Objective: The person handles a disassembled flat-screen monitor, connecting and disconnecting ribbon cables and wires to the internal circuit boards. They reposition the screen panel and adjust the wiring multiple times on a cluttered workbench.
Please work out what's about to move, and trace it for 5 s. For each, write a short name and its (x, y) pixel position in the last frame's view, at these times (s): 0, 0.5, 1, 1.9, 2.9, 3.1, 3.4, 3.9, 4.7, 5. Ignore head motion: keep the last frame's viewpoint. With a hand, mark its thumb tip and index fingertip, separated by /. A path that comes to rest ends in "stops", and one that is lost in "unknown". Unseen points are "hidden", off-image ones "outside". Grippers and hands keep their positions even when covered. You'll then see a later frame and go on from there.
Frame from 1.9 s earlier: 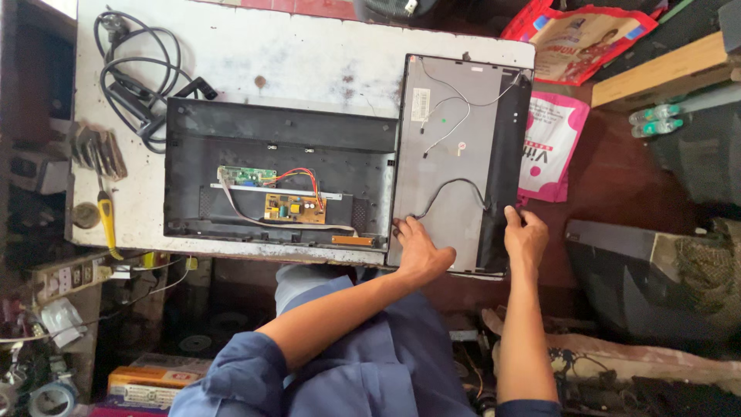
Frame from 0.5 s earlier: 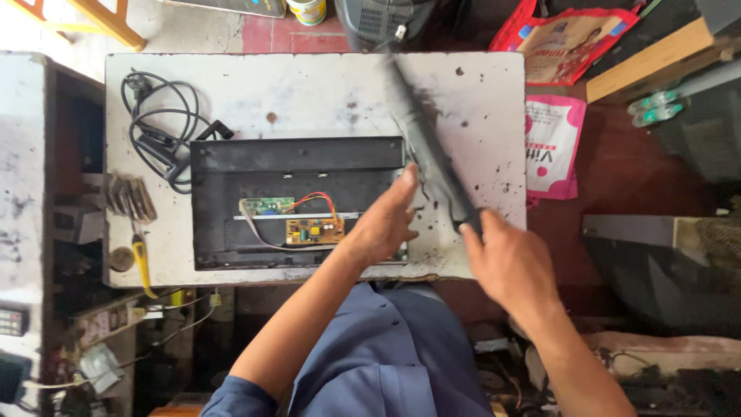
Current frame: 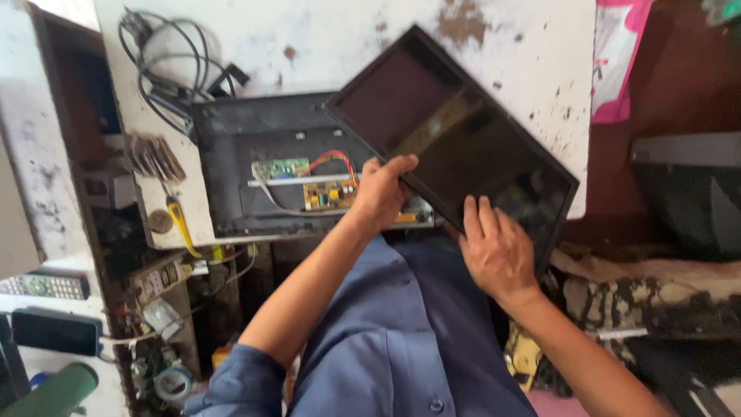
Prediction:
flat-screen monitor panel: (454, 151) (450, 153) (424, 152) hidden (307, 288) (300, 291) (321, 279) (289, 280) stops
left hand: (412, 156)/(416, 152) (394, 201)/(405, 180) (352, 222)/(357, 208) unknown
right hand: (459, 234)/(469, 195) (548, 232)/(537, 221) (548, 202)/(533, 198) (565, 222)/(564, 208) (463, 333)/(472, 324) (458, 322)/(460, 309) (456, 311)/(464, 303) (450, 293)/(461, 295) (436, 295)/(451, 292) (435, 295)/(449, 293)

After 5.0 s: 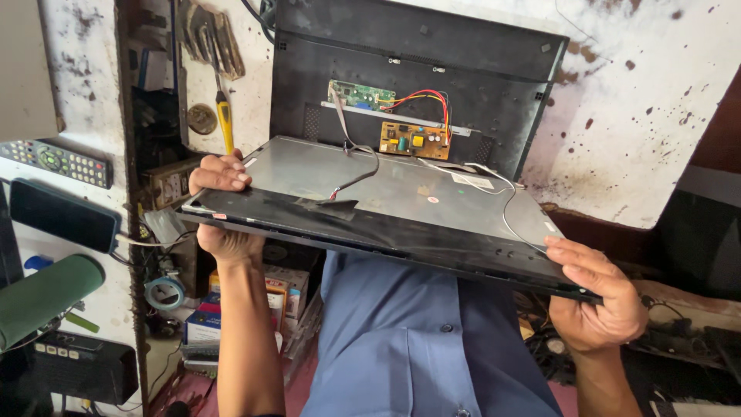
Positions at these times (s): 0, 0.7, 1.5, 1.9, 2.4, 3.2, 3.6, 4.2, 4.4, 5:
flat-screen monitor panel: (388, 208) (383, 211) (379, 202) (377, 199) (376, 199) (373, 197) (373, 199) (376, 201) stops
yellow power circuit board: (415, 140) (411, 141) (472, 118) (475, 119) (475, 86) (459, 103) (450, 94) (466, 102) (470, 104) (493, 114)
right hand: (555, 267)/(577, 268) (447, 145)/(456, 125) (487, 85)/(484, 82) (486, 80)/(485, 81) (479, 75)/(483, 71) (470, 122)/(489, 94) (460, 119)/(483, 94) (472, 125)/(491, 97) (476, 130)/(487, 100) (507, 116)/(483, 89)

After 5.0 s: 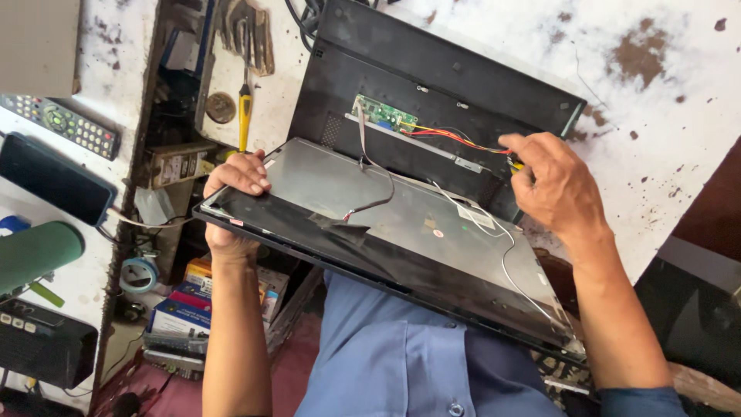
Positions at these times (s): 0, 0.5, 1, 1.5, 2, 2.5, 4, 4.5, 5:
yellow power circuit board: (515, 163) (524, 172) (508, 181) (512, 173) (512, 171) (515, 167) (513, 168) (519, 164) (529, 154)
left hand: (233, 220)/(253, 191) (232, 210)/(254, 189) (230, 209)/(256, 188) (229, 210)/(255, 188) (230, 208)/(254, 189) (226, 213)/(252, 190) (229, 214)/(256, 188) (231, 210)/(255, 189) (218, 217)/(251, 192)
right hand: (526, 165)/(508, 137) (535, 159)/(533, 133) (522, 170)/(533, 152) (529, 159)/(537, 141) (530, 159)/(536, 139) (530, 158)/(536, 137) (527, 156)/(533, 135) (533, 153)/(539, 131) (542, 142)/(546, 116)

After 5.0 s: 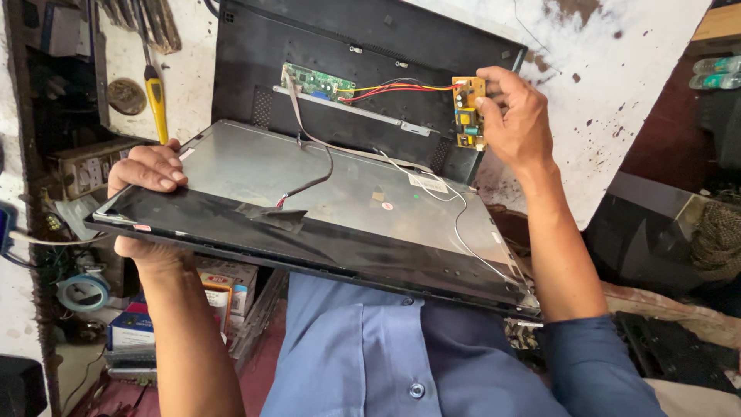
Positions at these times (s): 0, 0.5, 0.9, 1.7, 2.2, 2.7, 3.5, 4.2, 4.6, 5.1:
yellow power circuit board: (469, 112) (468, 110) (460, 127) (457, 144) (468, 119) (469, 105) (467, 81) (450, 133) (445, 136) (448, 141)
left hand: (125, 229)/(167, 193) (128, 225)/(166, 191) (135, 219)/(168, 190) (132, 220)/(170, 191) (130, 230)/(168, 189) (120, 257)/(168, 195) (114, 247)/(165, 192) (115, 254)/(164, 190) (116, 259)/(165, 193) (112, 259)/(163, 196)
right hand: (481, 98)/(482, 70) (482, 99)/(483, 71) (474, 113)/(478, 91) (471, 129)/(475, 108) (479, 109)/(482, 86) (486, 91)/(488, 63) (493, 78)/(489, 58) (474, 117)/(476, 95) stops

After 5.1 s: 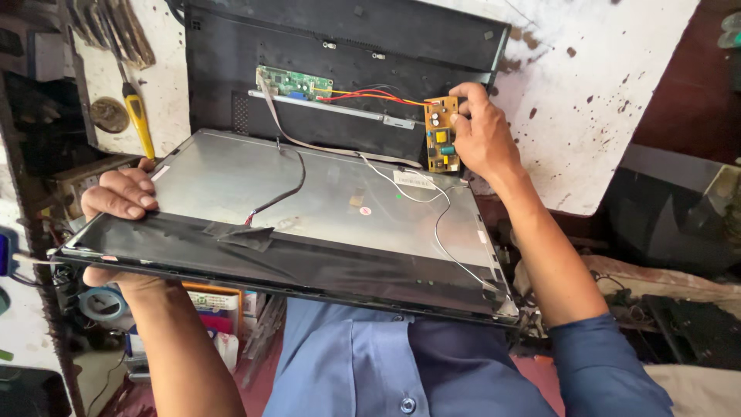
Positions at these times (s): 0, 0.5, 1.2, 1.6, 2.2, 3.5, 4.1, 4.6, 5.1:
flat-screen monitor panel: (307, 219) (308, 220) (311, 216) (312, 218) (317, 223) (639, 146) (601, 118) (588, 110) (613, 118)
yellow power circuit board: (442, 134) (446, 133) (451, 98) stops
left hand: (88, 289)/(140, 220) (85, 273)/(140, 215) (82, 280)/(137, 211) (81, 282)/(132, 211) (85, 278)/(134, 212) outside unknown
right hand: (456, 115)/(458, 92) (462, 122)/(465, 96) (463, 81)/(463, 52) (496, 151)/(484, 146) (465, 216)/(461, 190) (604, 262)/(629, 252) (564, 240)/(577, 214) (553, 231)/(566, 201) (558, 228)/(566, 204)

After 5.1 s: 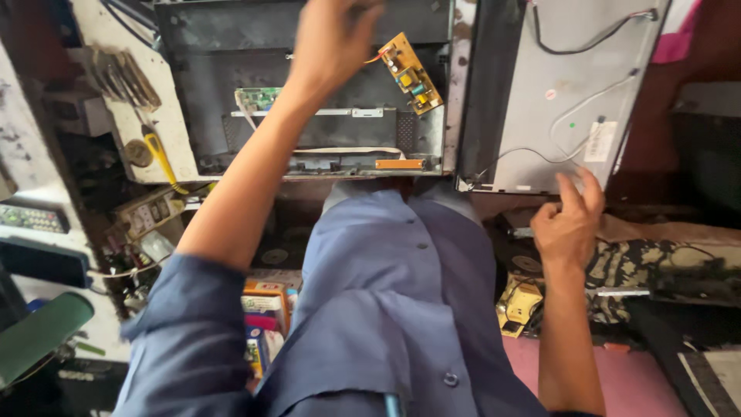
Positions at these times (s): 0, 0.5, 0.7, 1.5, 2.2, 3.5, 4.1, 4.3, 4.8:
yellow power circuit board: (410, 74) (422, 73) (430, 84) (428, 116) (443, 106) (444, 117) (446, 116) (446, 115) (441, 112)
red, yellow and black wire harness: (370, 60) (370, 60) (370, 60) (338, 98) (311, 33) (321, 59) stops
left hand: (356, 25)/(354, 19) (334, 111)/(335, 88) (366, 88)/(374, 51) (403, 106)/(391, 92) (333, 50)/(302, 33) (393, 146)/(398, 125) (419, 153)/(423, 131) (422, 154)/(426, 126) (409, 144)/(418, 134)
right hand: (553, 199)/(556, 171) (418, 102)/(434, 86) (420, 108)/(440, 101) (419, 130)/(433, 120) (433, 118)/(438, 103) (443, 125)/(448, 113) (432, 131)/(448, 117) (429, 132)/(447, 114) (429, 142)/(444, 121)

